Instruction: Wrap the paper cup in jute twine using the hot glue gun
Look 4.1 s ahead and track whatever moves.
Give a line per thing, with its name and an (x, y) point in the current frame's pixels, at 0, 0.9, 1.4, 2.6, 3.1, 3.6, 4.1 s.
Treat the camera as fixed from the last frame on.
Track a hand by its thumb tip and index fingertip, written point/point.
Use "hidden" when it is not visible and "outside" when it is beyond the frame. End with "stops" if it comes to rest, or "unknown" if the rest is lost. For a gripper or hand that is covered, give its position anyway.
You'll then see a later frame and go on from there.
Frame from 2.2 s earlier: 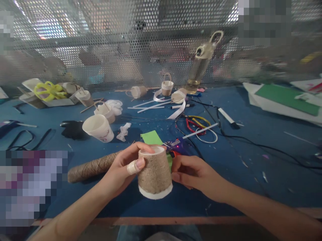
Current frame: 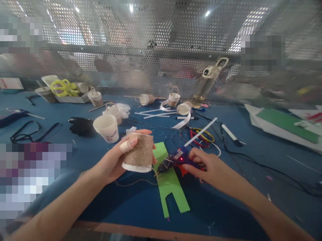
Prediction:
twine-wrapped paper cup: (138, 153) (143, 156) (148, 153) (146, 158) stops
blue hot glue gun: (179, 158) (196, 134) (198, 145) (196, 176) (197, 182) stops
left hand: (136, 137)/(149, 133) (141, 139)/(149, 137) (143, 139)/(153, 136) (144, 142)/(150, 139) (146, 145)/(149, 140) stops
right hand: (184, 165)/(194, 166) (201, 140)/(198, 144) (196, 156)/(190, 159) (187, 175)/(195, 177) (191, 177)/(198, 179) (192, 178)/(201, 179) (194, 180)/(201, 180)

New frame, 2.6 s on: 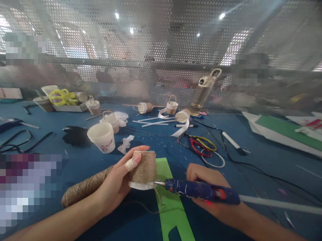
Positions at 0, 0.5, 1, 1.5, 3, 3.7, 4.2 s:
blue hot glue gun: (200, 191) (202, 199) (203, 199) (202, 201) (199, 183) (197, 178) (179, 172)
left hand: (141, 152)/(147, 149) (143, 155)/(146, 149) (144, 156)/(146, 149) (142, 157)/(145, 149) (128, 151)/(138, 142) (130, 151)/(141, 144) (134, 154)/(142, 143)
right hand: (189, 190)/(198, 193) (194, 193)/(203, 195) (195, 193)/(206, 195) (198, 197)/(206, 196) (191, 186)/(205, 190) (189, 186)/(200, 187) (175, 180)/(178, 181)

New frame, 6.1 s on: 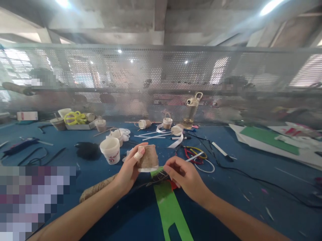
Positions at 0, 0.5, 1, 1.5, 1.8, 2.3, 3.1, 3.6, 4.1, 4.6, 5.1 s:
twine-wrapped paper cup: (148, 158) (150, 164) (152, 166) (152, 166) (152, 167) (153, 169) (147, 163) (142, 159) (142, 158) (144, 156) (142, 162)
blue hot glue gun: (164, 175) (164, 175) (164, 175) (164, 175) hidden hidden (172, 172) (172, 165) (171, 165) (175, 163) (186, 159)
notched green paper strip: (168, 204) (168, 204) (168, 204) (168, 204) (168, 204) (168, 204) (168, 204) (172, 194) stops
left hand: (145, 147)/(148, 144) (146, 153)/(150, 148) (147, 154)/(152, 149) (146, 154)/(150, 148) (145, 155)/(150, 148) (149, 159)/(151, 152) (143, 153)/(147, 144) (133, 149)/(142, 142) (135, 149)/(141, 140) (136, 148)/(142, 142) (139, 147)/(141, 146)
right hand: (163, 166)/(166, 171) (164, 170)/(167, 176) (164, 170)/(167, 177) (165, 171)/(168, 177) (165, 172)/(168, 179) (165, 173)/(169, 180) (172, 181)/(183, 185) (176, 173)/(184, 173) (174, 177)/(176, 175) (174, 173)/(179, 172) (179, 166)/(184, 167)

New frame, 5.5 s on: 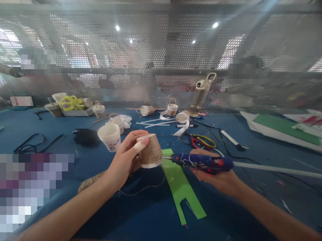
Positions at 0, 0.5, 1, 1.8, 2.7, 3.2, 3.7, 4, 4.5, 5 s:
twine-wrapped paper cup: (150, 151) (150, 152) (151, 154) (150, 153) (150, 153) (151, 154) (158, 155) (160, 156) (159, 156) (161, 162)
blue hot glue gun: (202, 162) (200, 173) (199, 179) (201, 174) (203, 169) (201, 164) (201, 163) (201, 162) (204, 163) (204, 166)
left hand: (147, 137)/(147, 136) (151, 142)/(150, 140) (153, 144)/(151, 145) (150, 143)/(149, 144) (148, 139)/(147, 143) (147, 139)/(147, 145) (154, 145)/(150, 147) (155, 147)/(151, 149) (158, 151)/(155, 148) (162, 153)/(160, 152)
right hand: (190, 167)/(194, 169) (193, 175)/(200, 175) (193, 178)/(202, 179) (194, 173)/(205, 175) (195, 171)/(207, 173) (193, 167)/(205, 172) unknown

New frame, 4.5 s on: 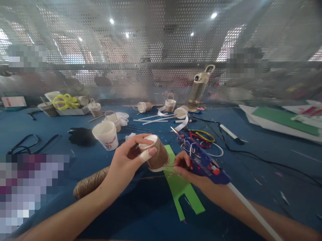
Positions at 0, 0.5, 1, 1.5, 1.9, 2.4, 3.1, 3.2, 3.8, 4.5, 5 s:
twine-wrapped paper cup: (155, 153) (158, 159) (159, 161) (161, 163) (162, 164) (160, 161) (159, 157) (159, 158) (159, 159) (159, 162) (160, 162)
blue hot glue gun: (202, 159) (203, 162) (202, 162) (204, 160) (205, 158) (210, 156) (210, 163) (213, 164) (221, 170) (214, 159) (209, 151)
spool of jute twine: (94, 181) (94, 181) (94, 181) (94, 181) (94, 181) (94, 181) (97, 175) (99, 174) (101, 173) stops
left hand: (154, 148)/(152, 145) (158, 150)/(157, 149) (159, 151)/(158, 150) (158, 148)/(157, 151) (157, 147)/(154, 152) (155, 144)/(153, 149) (152, 142)/(150, 147) (153, 143)/(151, 147) (153, 144)/(153, 148) (158, 148)/(157, 149) (160, 149)/(158, 150)
right hand: (174, 166)/(188, 168) (174, 166)/(190, 170) (173, 169)/(189, 169) (174, 167)/(189, 167) (176, 167)/(191, 167) (180, 159)/(195, 163) (179, 168)/(195, 171) (180, 169)/(196, 171) (181, 170)/(196, 171) (180, 166)/(196, 168) (181, 159)/(191, 163)

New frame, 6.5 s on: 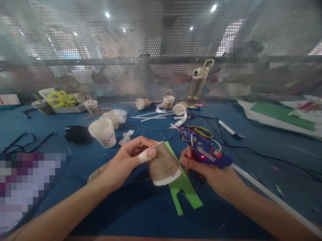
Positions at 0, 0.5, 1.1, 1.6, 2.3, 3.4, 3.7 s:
twine-wrapped paper cup: (164, 164) (161, 160) (150, 155) (144, 153) (144, 152) stops
blue hot glue gun: (204, 149) (197, 149) (198, 148) (200, 156) (203, 169) (201, 177) (200, 180)
left hand: (156, 149)/(154, 149) (153, 143)/(155, 146) (149, 138)/(152, 137) (144, 136)/(149, 134) (143, 133)/(146, 128) (147, 138)/(142, 131) (149, 140)/(142, 132)
right hand: (179, 159)/(188, 161) (175, 158)/(186, 161) (178, 152)/(180, 155) unknown

